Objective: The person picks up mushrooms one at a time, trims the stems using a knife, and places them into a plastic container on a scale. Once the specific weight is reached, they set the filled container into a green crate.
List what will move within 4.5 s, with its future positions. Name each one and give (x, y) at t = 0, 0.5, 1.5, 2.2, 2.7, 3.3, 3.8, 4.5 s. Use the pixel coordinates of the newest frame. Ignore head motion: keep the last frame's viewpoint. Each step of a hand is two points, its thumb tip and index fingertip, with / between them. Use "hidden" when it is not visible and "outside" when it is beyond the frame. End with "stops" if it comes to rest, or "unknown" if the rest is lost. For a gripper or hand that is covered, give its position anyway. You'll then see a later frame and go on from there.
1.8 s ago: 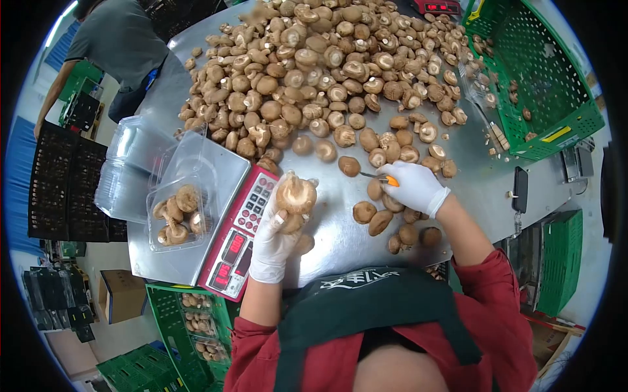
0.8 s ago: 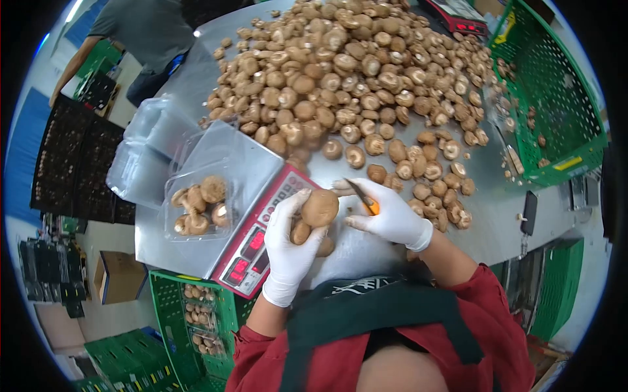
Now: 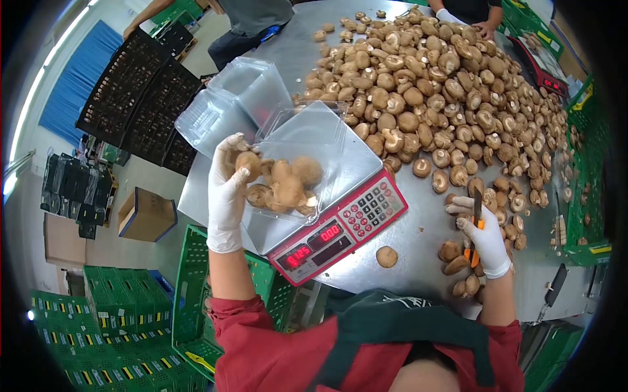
orange utility knife: (477, 223) (485, 225) (550, 276) (536, 262) (516, 250) (521, 273) (501, 255) (515, 256)
small brown mushroom: (248, 165) (242, 170) (406, 259) hidden hidden hidden hidden hidden
round brown mushroom: hidden hidden (468, 178) (478, 185) (479, 213) (489, 236) (484, 244) (492, 236)
left hand: (251, 169)/(240, 136) (223, 165)/(234, 147) (394, 266)/(410, 243) (487, 195)/(489, 177) (492, 218)/(488, 196) (502, 254)/(502, 221) (486, 248)/(503, 234) (489, 256)/(481, 195)
right hand: (460, 222)/(455, 201) (471, 217)/(466, 200) (552, 266)/(552, 250) (538, 252)/(534, 239) (512, 252)/(525, 224) (510, 253)/(522, 230) (497, 262)/(513, 227) (511, 245)/(503, 226)

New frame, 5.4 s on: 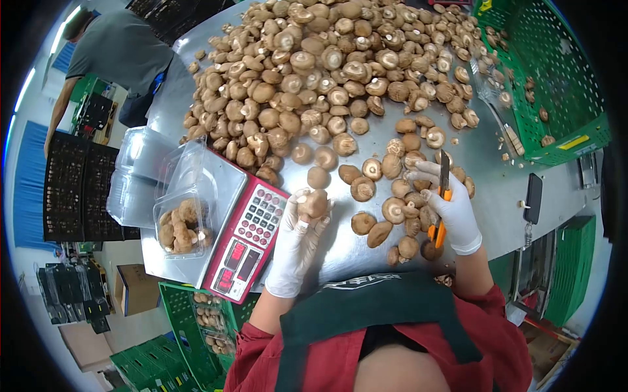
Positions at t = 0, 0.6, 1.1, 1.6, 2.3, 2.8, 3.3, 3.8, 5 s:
orange utility knife: (443, 198) (443, 198) (443, 199) (479, 196) (455, 201) (462, 198) (454, 198) (465, 183) (488, 175)
medium brown mushroom: (313, 205) (172, 231) (171, 210) (166, 212) stops
left hand: (305, 217)/(306, 191) (182, 235)/(156, 222) (156, 218)/(148, 202) (175, 240)/(160, 219) (379, 194)/(383, 170) (397, 173)/(386, 147) (354, 162)/(379, 165) (378, 196)/(367, 176) (397, 220)/(400, 191)
right hand: (425, 194)/(419, 166) (431, 195)/(422, 170) (429, 192)/(421, 169) (472, 184)/(466, 161) (458, 205)/(445, 185) (460, 200)/(451, 179) (449, 199)/(442, 176) (462, 183)/(459, 160) (475, 171)/(467, 167)

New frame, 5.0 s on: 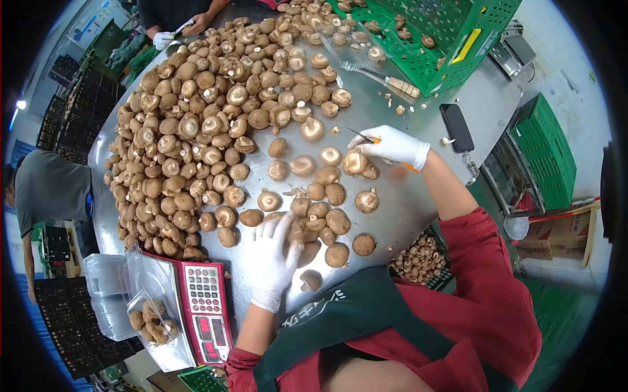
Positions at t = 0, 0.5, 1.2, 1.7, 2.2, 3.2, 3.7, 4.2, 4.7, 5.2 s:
orange utility knife: (378, 144) (354, 123) (363, 162) (481, 230) (403, 180) (315, 166) (363, 249) (258, 286) (138, 311) (194, 274)
bunch of brown mushrooms: (324, 211) (324, 211) (344, 215) (448, 236) hidden hidden hidden hidden hidden hidden
pale brown mushroom: hidden hidden hidden hidden (281, 201) (274, 216) (260, 221) (244, 276) (148, 310) (149, 292)
left hand: (301, 242)/(289, 215) (279, 168)/(279, 152) (335, 245)/(317, 220) (444, 271)/(457, 245) (288, 297)/(284, 284) (282, 225)/(269, 202) (238, 234)/(251, 215) (221, 294)/(236, 278) (137, 361)/(131, 352) (135, 343)/(136, 333)
right hand: (360, 150)/(352, 150) (346, 127)/(326, 124) (352, 170)/(337, 176) (473, 227)/(461, 226) (394, 180)/(382, 169) (304, 173)/(301, 168) (346, 236)/(332, 241) (254, 299)/(234, 280) (146, 326)/(134, 308) (186, 282)/(184, 276)

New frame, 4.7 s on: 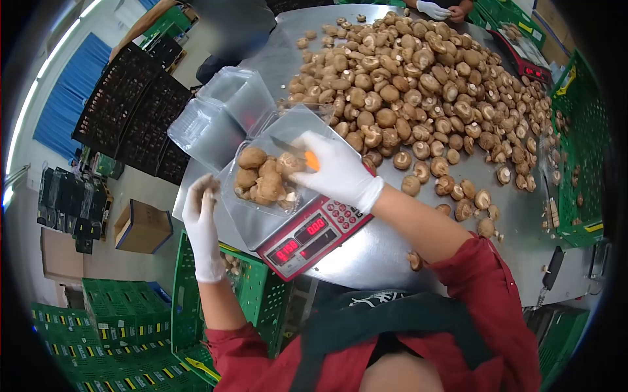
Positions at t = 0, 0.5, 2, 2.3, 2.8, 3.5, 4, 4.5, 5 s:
orange utility knife: (305, 157) (402, 188) (380, 183) (423, 215) (333, 205) (427, 220) (491, 255) (504, 264) (508, 251)
clear plastic clamshell container: (272, 171) (272, 171) (289, 177) (289, 178) (278, 219) (208, 339) hidden hidden hidden
clear plastic clamshell container: hidden hidden hidden hidden hidden hidden (198, 131) (202, 119) (269, 163)
large brown mushroom: (300, 172) (300, 172) (310, 173) (312, 171) (305, 196) hidden hidden hidden hidden
medium brown mushroom: (252, 158) (252, 158) (267, 175) (268, 175) (265, 231) hidden hidden hidden hidden
pale brown mushroom: (291, 164) (309, 153) (307, 148) (308, 145) (278, 174) hidden hidden hidden hidden
left hand: (207, 190)/(209, 176) (222, 174)/(228, 167) (229, 219)/(218, 199) (194, 210)/(201, 195) (248, 231)/(248, 218) (204, 338)/(201, 334) (196, 146)/(185, 130) (201, 136)/(193, 132) (273, 207)/(269, 206)
right hand: (295, 175)/(300, 149) (381, 185)/(377, 178) (355, 170)/(347, 155) (407, 200)/(397, 190) (304, 190)/(306, 175) (401, 188)/(402, 173) (488, 227)/(483, 212) (503, 248)/(499, 237) (505, 238)/(499, 229)

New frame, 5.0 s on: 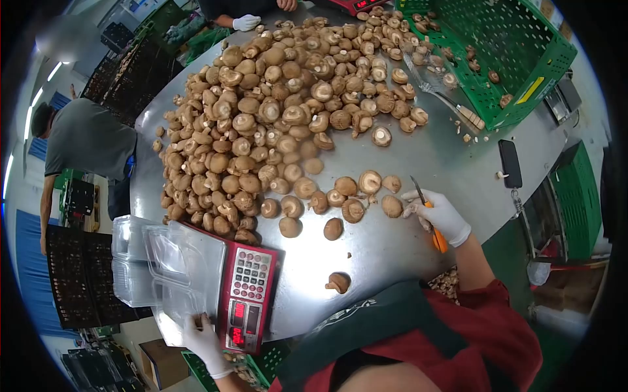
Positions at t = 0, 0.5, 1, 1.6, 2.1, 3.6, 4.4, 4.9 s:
orange utility knife: (429, 213) (427, 194) (426, 193) (425, 195) (357, 137) (410, 183) (419, 199) (353, 118)
tan mushroom: hidden hidden (317, 155) (306, 204) (294, 215) (285, 248) (163, 313) (193, 317)
brown mushroom: hidden hidden hidden (334, 146) (346, 138) (278, 219) hidden hidden
left hand: (199, 316)/(197, 317) (256, 146)/(264, 115) (319, 172)/(332, 150) (287, 198)/(301, 183) (290, 213)/(292, 199) (269, 221)/(282, 205) (175, 302)/(155, 304) (217, 249)/(202, 235)
right hand: (414, 205)/(404, 199) (418, 189)/(402, 181) (416, 189)/(400, 185) (413, 187)/(399, 183) (347, 141)/(343, 125) (397, 187)/(397, 163) (402, 200)/(400, 185) (354, 125)/(345, 111)

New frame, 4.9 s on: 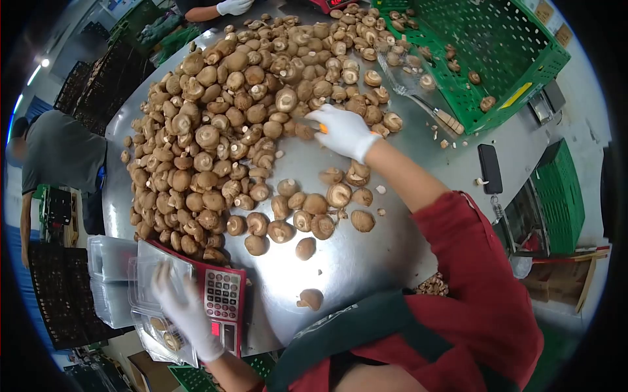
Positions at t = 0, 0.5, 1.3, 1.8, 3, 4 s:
orange utility knife: (320, 127) (354, 127) (334, 98) (369, 159) (461, 169) (456, 154)
left hand: (184, 277)/(167, 263) (280, 136)/(278, 106) (306, 120)/(293, 86) (347, 192)/(342, 162) (357, 136)/(360, 114) (388, 142)/(378, 119)
right hand: (321, 136)/(311, 120) (347, 137)/(343, 118) (314, 88)/(299, 88) (369, 161)/(350, 143) (452, 163)/(443, 154) (449, 147)/(441, 137)

